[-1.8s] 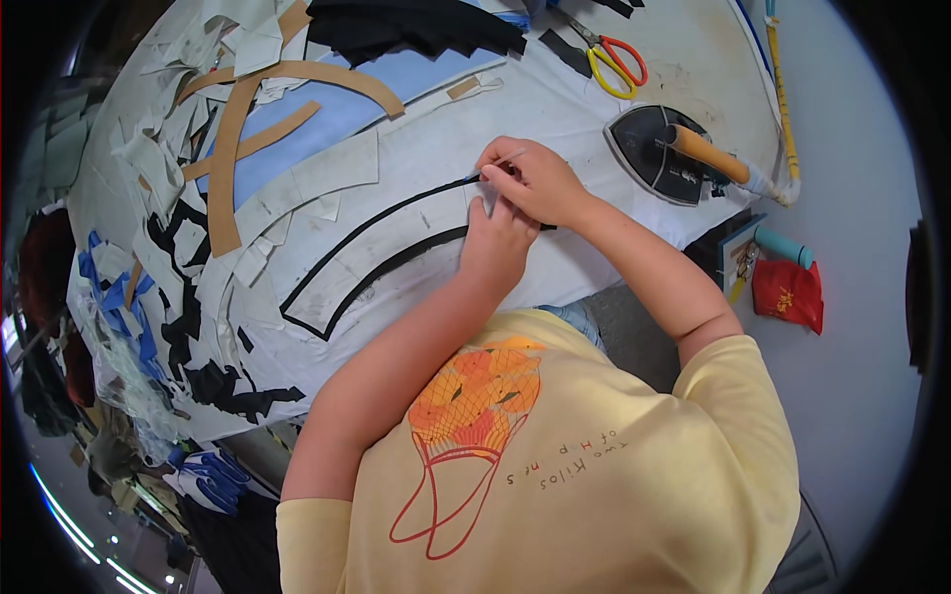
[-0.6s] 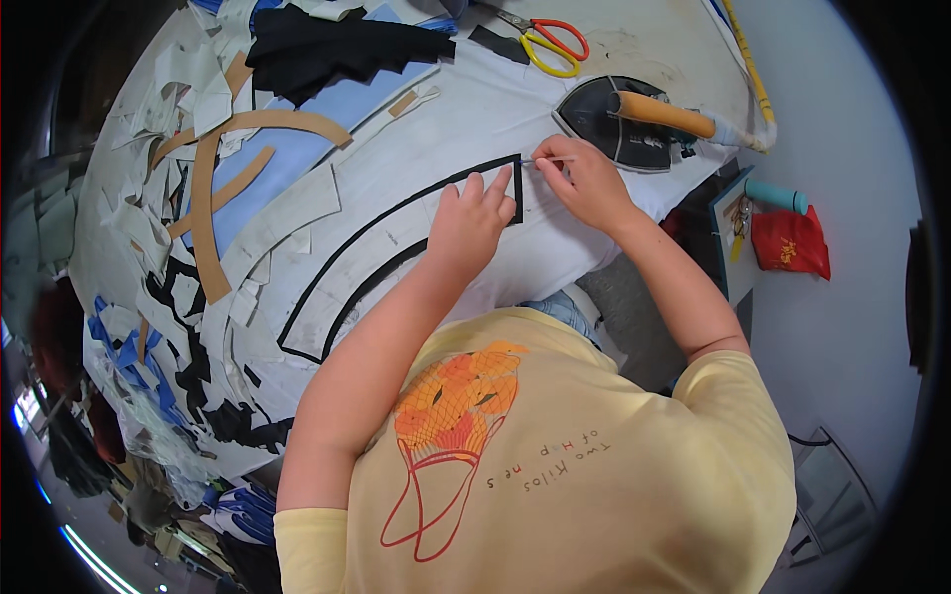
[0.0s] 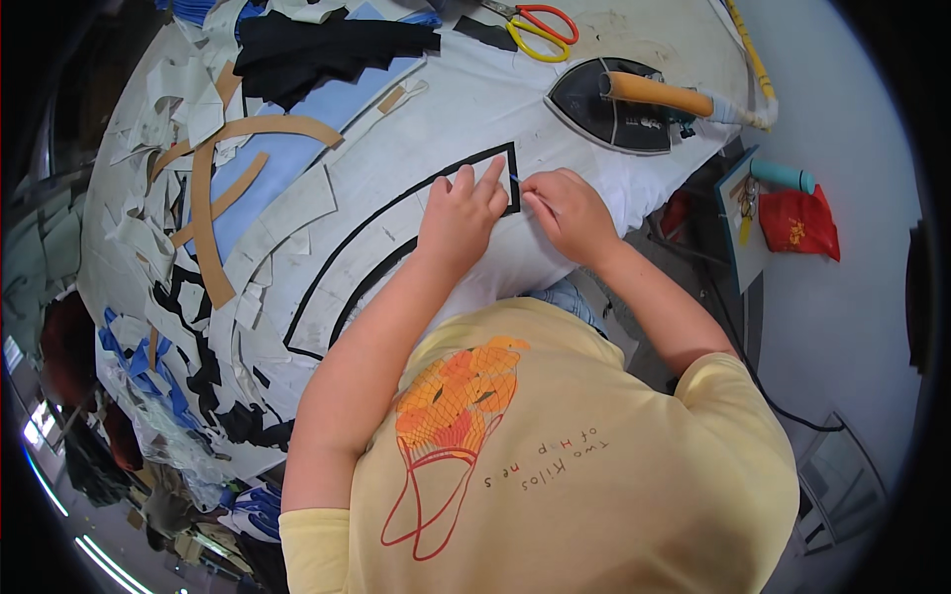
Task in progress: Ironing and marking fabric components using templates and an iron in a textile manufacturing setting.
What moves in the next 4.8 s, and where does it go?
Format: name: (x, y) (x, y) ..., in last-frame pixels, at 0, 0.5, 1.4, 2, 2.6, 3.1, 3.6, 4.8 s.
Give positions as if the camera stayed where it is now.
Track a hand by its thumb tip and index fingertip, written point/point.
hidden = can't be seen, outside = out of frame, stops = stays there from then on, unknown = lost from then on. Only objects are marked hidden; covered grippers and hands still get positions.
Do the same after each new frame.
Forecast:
thin marking pen with blue tip: (532, 190) (540, 198) (400, 199) (321, 262) (328, 255) (290, 293) (260, 325) (264, 330)
left hand: (480, 210)/(492, 187) (477, 212)/(491, 185) (423, 262)/(398, 228) (429, 259)/(405, 231) (344, 327)/(325, 313) (350, 318)/(321, 305) (350, 313)/(326, 305) unknown
right hand: (528, 200)/(530, 189) (532, 202)/(529, 191) (395, 204)/(399, 198) (327, 272)/(330, 262) (328, 266)/(332, 259) (290, 334)/(296, 319) (268, 340)/(275, 328) (279, 337)/(274, 334)

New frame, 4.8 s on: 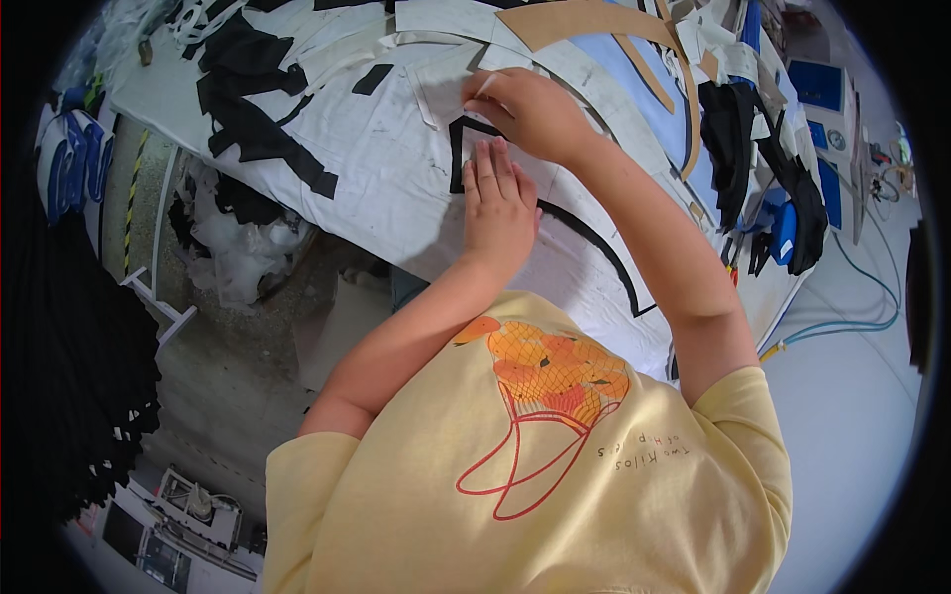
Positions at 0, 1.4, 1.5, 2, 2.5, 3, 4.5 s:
curved black fabric piece with white interfacing: (562, 190) (562, 190) (562, 190) (562, 190) (562, 190) (600, 208) (663, 228)
thin marking pen with blue tip: (481, 88) (515, 133) (512, 131) (496, 131) (591, 178) (668, 261) hidden
right hand: (475, 111)/(474, 102) (511, 128)/(501, 124) (509, 128)/(499, 124) (493, 132)/(483, 126) (577, 178)/(568, 172) (666, 257)/(665, 239) (703, 249)/(688, 242)

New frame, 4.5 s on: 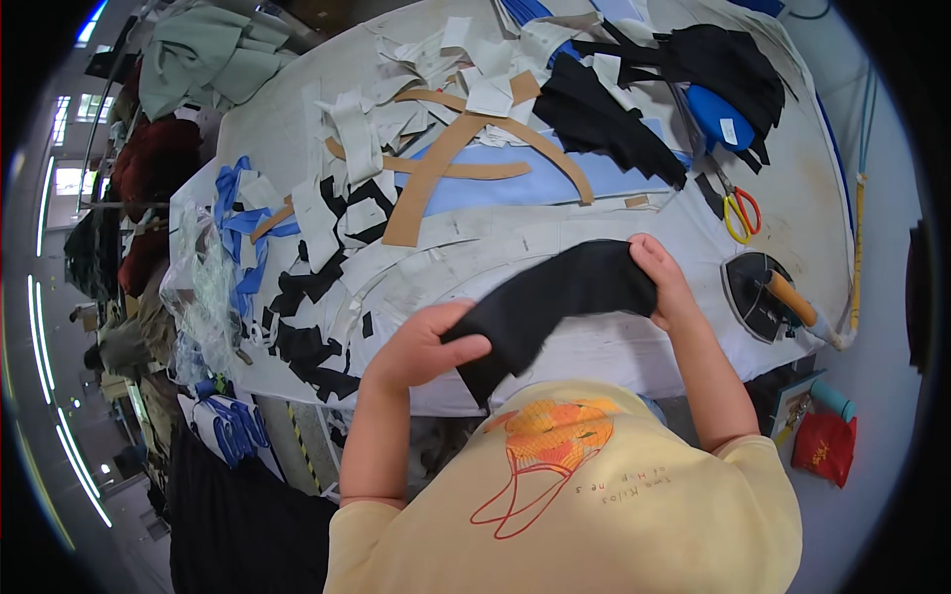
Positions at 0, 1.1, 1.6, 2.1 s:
curved black fabric piece with white interfacing: (553, 290) (455, 121) stops
thin marking pen with blue tip: hidden (614, 307) (623, 302) (629, 344)
left hand: (482, 354)/(484, 329) (454, 296)/(452, 284) (342, 299)/(335, 289) (297, 297)/(290, 290)
right hand: (640, 244)/(627, 251) (608, 307)/(606, 293) (620, 300)/(612, 288) (628, 348)/(624, 322)

